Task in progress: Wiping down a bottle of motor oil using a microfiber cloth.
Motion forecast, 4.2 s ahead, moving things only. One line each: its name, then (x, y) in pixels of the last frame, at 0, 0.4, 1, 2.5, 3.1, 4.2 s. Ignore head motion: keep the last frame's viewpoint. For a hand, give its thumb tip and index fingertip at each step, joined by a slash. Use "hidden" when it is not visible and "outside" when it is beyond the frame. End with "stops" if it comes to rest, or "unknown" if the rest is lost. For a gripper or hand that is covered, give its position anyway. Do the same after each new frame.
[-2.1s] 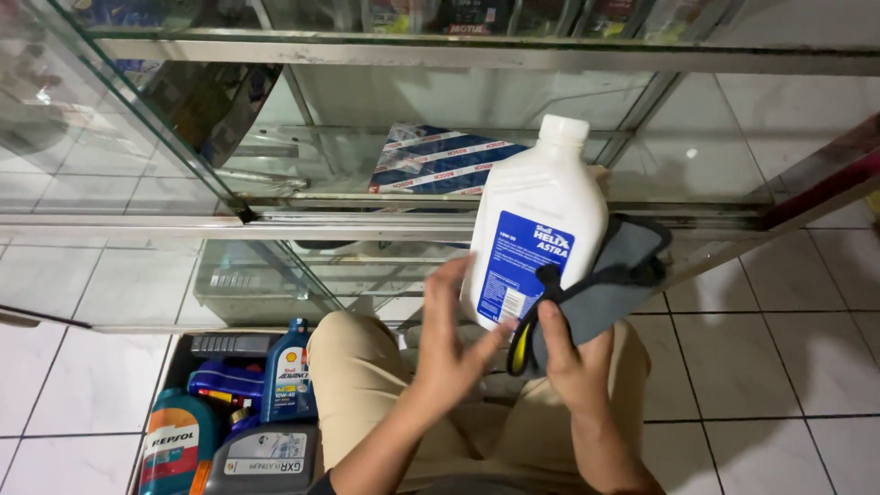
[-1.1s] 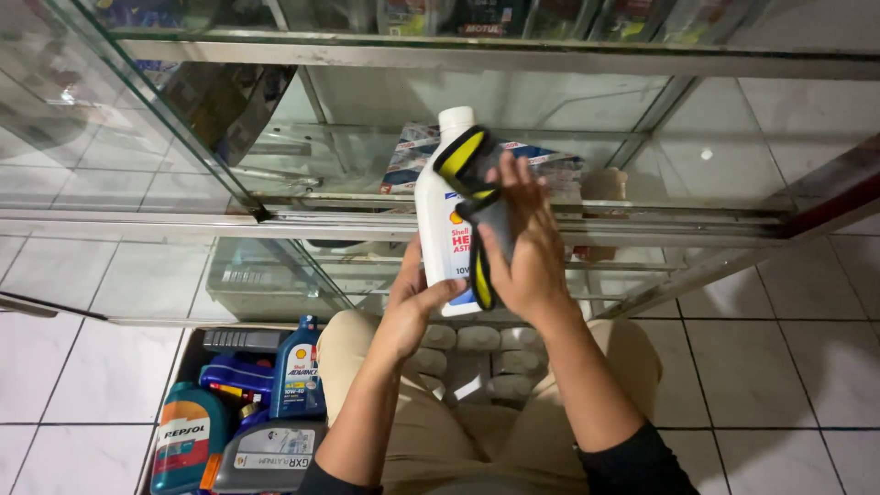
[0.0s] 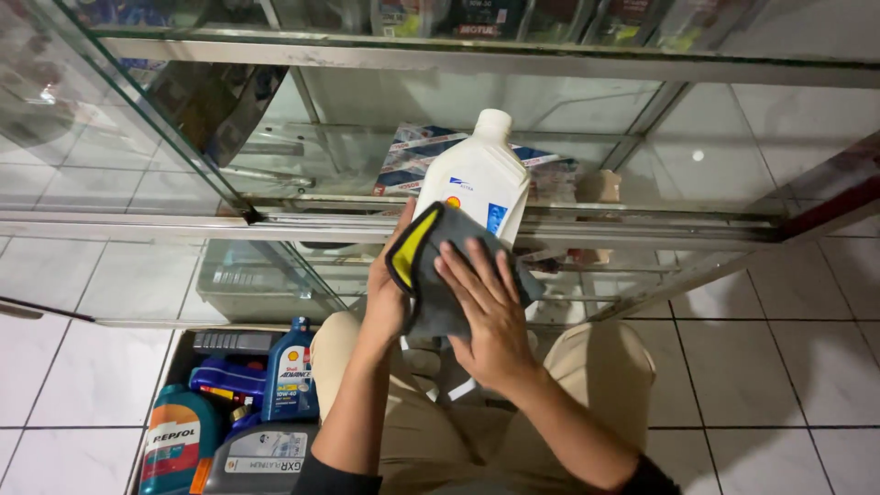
white Shell Helix oil bottle: (472, 213) (452, 236) (460, 226) (466, 272) (492, 293) (505, 253)
gray and yellow microfiber cloth: (447, 268) (412, 172) (486, 128) (588, 301) (570, 274) (464, 296)
left hand: (422, 259)/(414, 207) (424, 265)/(412, 212) (421, 264)/(405, 219) (479, 347)/(467, 297) (500, 388)/(480, 303) (467, 377)/(462, 333)
right hand: (450, 313)/(454, 252) (413, 179)/(430, 137) (477, 123)/(485, 136) (546, 344)/(549, 316) (556, 291)/(543, 282) (458, 354)/(445, 307)

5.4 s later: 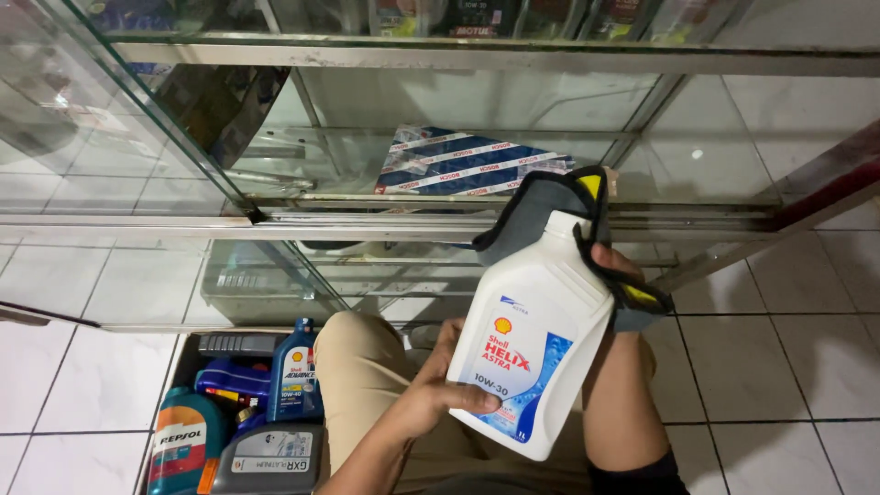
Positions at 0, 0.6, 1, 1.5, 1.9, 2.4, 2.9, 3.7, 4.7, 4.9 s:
white Shell Helix oil bottle: (529, 341) (489, 248) (505, 249) (467, 271) (484, 285) (461, 276) (423, 287) (412, 306) (472, 232) (460, 217)
gray and yellow microfiber cloth: (571, 227) (555, 316) (563, 334) (564, 288) (538, 334) (574, 287) (504, 276) (491, 341) (547, 282) (522, 251)
left hand: (491, 401)/(484, 324) (477, 311)/(447, 273) (515, 325)/(494, 294) (435, 284)/(430, 246) (454, 314)/(445, 284) (437, 304)/(424, 270) (421, 315)/(401, 286) (381, 290)/(369, 265) (471, 312)/(453, 262) (459, 292)/(446, 247)
right hand: (570, 297)/(543, 274) (552, 305)/(521, 284) (543, 346)/(536, 323) (553, 305)/(544, 265) (531, 325)/(517, 307) (567, 297)/(550, 276) (466, 322)/(499, 267) (468, 355)/(481, 307) (542, 281)/(535, 277) (525, 272)/(543, 227)

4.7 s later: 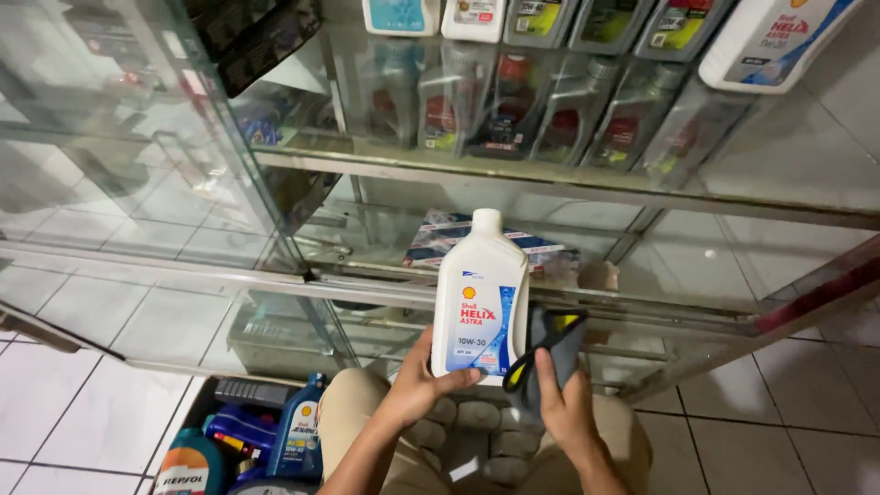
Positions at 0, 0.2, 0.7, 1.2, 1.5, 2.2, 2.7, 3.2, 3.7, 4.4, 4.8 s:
white Shell Helix oil bottle: (480, 302) (471, 289) (464, 286) (471, 286) (468, 281) (475, 282) (481, 300) (482, 298) (482, 301) (482, 313) (477, 313)
gray and yellow microfiber cloth: (546, 355) (522, 323) (468, 227) (434, 236) (455, 212) (505, 334) (547, 293) (541, 348) (540, 342) (518, 308) (520, 268)
left hand: (475, 374)/(462, 328) (465, 355)/(457, 314) (471, 337)/(462, 303) (473, 337)/(464, 306) (470, 337)/(465, 307) (476, 352)/(463, 315) (479, 383)/(463, 320) (483, 372)/(470, 322) (489, 381)/(474, 328) (476, 393)/(469, 331) (489, 389)/(476, 326)
right hand: (541, 353)/(536, 349) (524, 342)/(540, 304) (462, 262)/(458, 225) (429, 254)/(432, 227) (441, 219)/(452, 201) (495, 369)/(514, 324) (543, 306)/(525, 290) (543, 356)/(528, 344) (539, 349)/(529, 344) (500, 333)/(515, 291) (494, 313)/(485, 276)

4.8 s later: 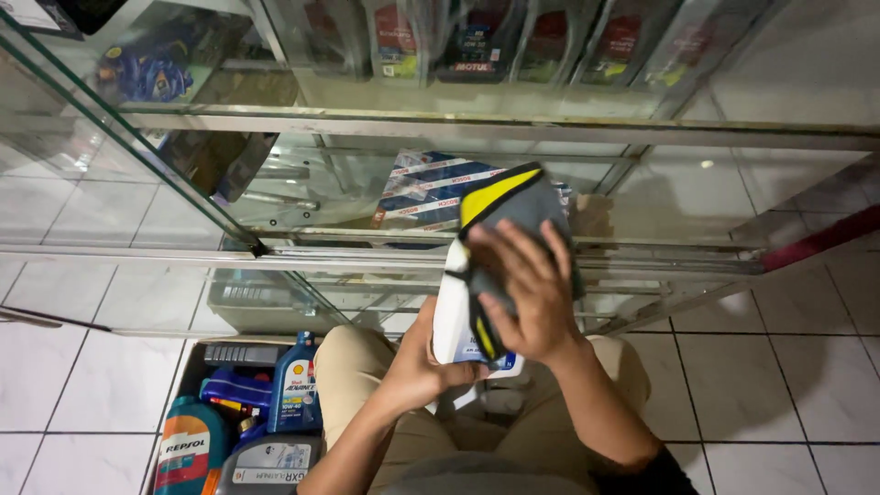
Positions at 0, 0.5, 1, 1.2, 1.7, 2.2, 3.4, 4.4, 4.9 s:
white Shell Helix oil bottle: (465, 289) (475, 264) (480, 245) (461, 257) (441, 303) (462, 339) (418, 292) (450, 301) (463, 340)
gray and yellow microfiber cloth: (512, 241) (525, 320) (546, 300) (534, 309) (518, 306) (490, 294) (501, 362) (521, 324) (498, 297)
left hand: (481, 373)/(464, 303) (483, 345)/(462, 289) (484, 334)/(436, 271) (487, 344)/(445, 275) (443, 350)/(456, 295) (461, 388)/(477, 318) (414, 311)/(426, 290) (466, 358)/(463, 295) (475, 382)/(483, 344)
right hand: (483, 296)/(471, 253) (520, 326)/(527, 298) (520, 318)/(556, 276) (506, 344)/(542, 307) (509, 327)/(506, 301) (477, 289)/(482, 270) (473, 399)/(480, 369) (520, 328)/(520, 301) (491, 310)/(499, 282)

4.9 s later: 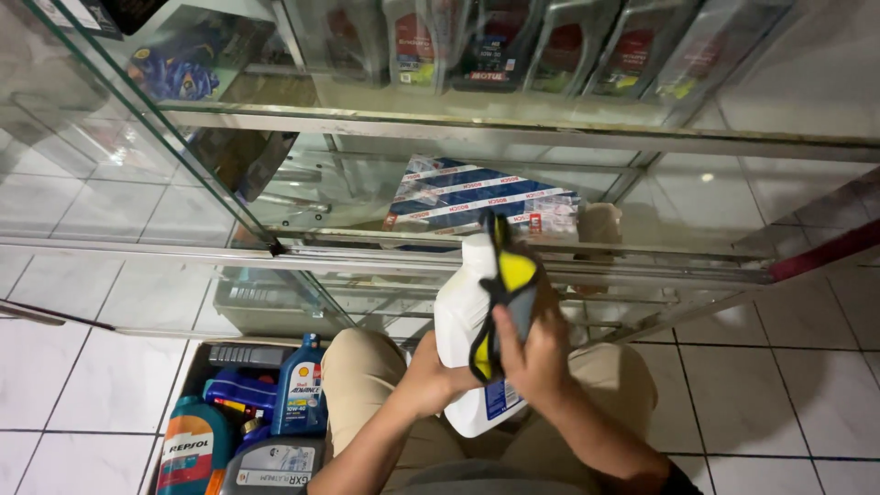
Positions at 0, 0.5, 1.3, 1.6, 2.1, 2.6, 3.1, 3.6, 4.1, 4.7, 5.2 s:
white Shell Helix oil bottle: (470, 337) (489, 364) (456, 313) (442, 272) (529, 266) (478, 282) (485, 287) (490, 289) (499, 277) (491, 268) (450, 264)
gray and yellow microfiber cloth: (507, 292) (499, 286) (495, 298) (492, 321) (584, 336) (584, 322) (602, 303) (481, 363) (482, 321) (473, 317) (476, 283)
left hand: (481, 378)/(489, 341) (490, 393)/(499, 364) (465, 350)/(473, 316) (470, 317)/(468, 296) (518, 363)/(466, 279) (517, 377)/(470, 302) (505, 383)/(460, 296) (482, 383)/(459, 302) (474, 391)/(472, 331) (469, 375)/(467, 316) (469, 356)/(432, 277)
right hand: (501, 303)/(509, 278) (483, 286)/(496, 274) (493, 324)/(497, 273) (484, 341)/(507, 284) (540, 374)/(547, 335) (588, 334)/(581, 339) (652, 316)/(645, 305) (465, 401)/(441, 352) (460, 353)/(444, 313) (450, 343)/(427, 308) (476, 333)/(475, 289)

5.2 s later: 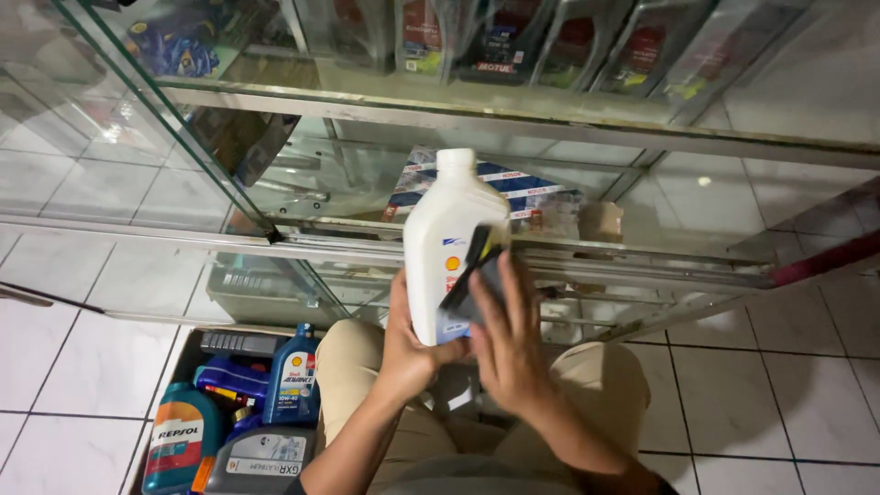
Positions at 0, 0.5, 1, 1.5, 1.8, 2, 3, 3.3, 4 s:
white Shell Helix oil bottle: (451, 254) (462, 266) (486, 258) (405, 209) (399, 167) (391, 160) (413, 190) (449, 211) (488, 273)
gray and yellow microfiber cloth: (477, 275) (521, 283) (577, 298) (566, 258) (507, 196) (488, 172) (485, 200) (459, 233) (542, 253)
left hand: (466, 349)/(432, 267) (485, 359)/(444, 277) (497, 340)/(462, 279) (407, 290)/(391, 269) (388, 237)/(303, 212) (372, 195)/(311, 178) (413, 177)/(368, 158) (438, 222)/(439, 192) (487, 291)/(483, 233)
right hand: (475, 326)/(476, 280) (525, 297)/(524, 259) (571, 323)/(558, 299) (571, 254)/(586, 222) (503, 136)/(511, 107) (480, 138)/(482, 136) (490, 200)/(488, 171) (481, 270)/(466, 234) (542, 279)/(550, 234)

